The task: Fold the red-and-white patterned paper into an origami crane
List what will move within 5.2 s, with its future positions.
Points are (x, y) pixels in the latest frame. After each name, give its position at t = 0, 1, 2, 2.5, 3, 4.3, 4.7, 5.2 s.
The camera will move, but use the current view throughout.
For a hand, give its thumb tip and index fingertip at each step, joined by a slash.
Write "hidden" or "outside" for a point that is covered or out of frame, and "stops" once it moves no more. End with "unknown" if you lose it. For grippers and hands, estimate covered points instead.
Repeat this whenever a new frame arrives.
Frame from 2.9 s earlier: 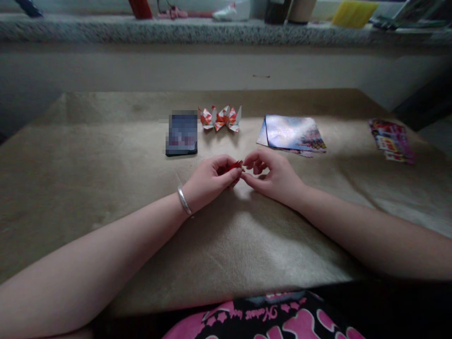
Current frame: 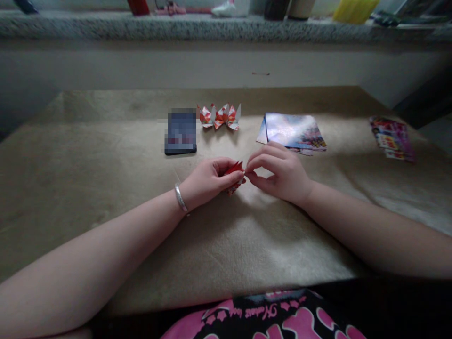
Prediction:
red-and-white patterned folded paper: (236, 175) (230, 167) (237, 175) (237, 174) (237, 176) (238, 184) (244, 183) (239, 185)
left hand: (248, 175)/(243, 179) (243, 171)/(235, 173) (249, 171)/(244, 168) (247, 167)/(242, 169) (248, 168)/(242, 172) (247, 172)/(241, 169) (249, 179)/(246, 174) (250, 178)/(242, 175)

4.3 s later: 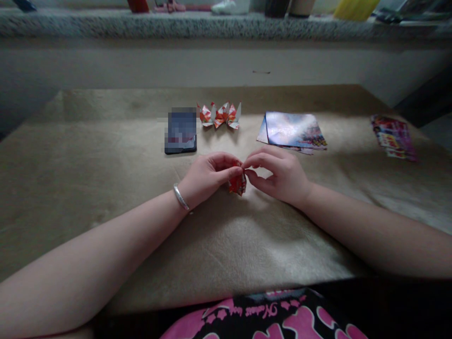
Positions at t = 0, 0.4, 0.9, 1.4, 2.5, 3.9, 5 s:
red-and-white patterned folded paper: (238, 183) (244, 182) (239, 184) (237, 184) (233, 177) (235, 171) (240, 168)
left hand: (247, 171)/(241, 168) (249, 178)/(246, 173) (250, 177)/(242, 174) (246, 175)/(242, 178) (243, 172)/(237, 176) (243, 166)/(236, 169) (233, 169)/(238, 169)
right hand: (249, 174)/(244, 172) (252, 172)/(251, 172) (249, 177)/(249, 178) (249, 177)/(247, 177) (245, 173)/(245, 176) (236, 181)/(240, 177) (247, 163)/(248, 165)

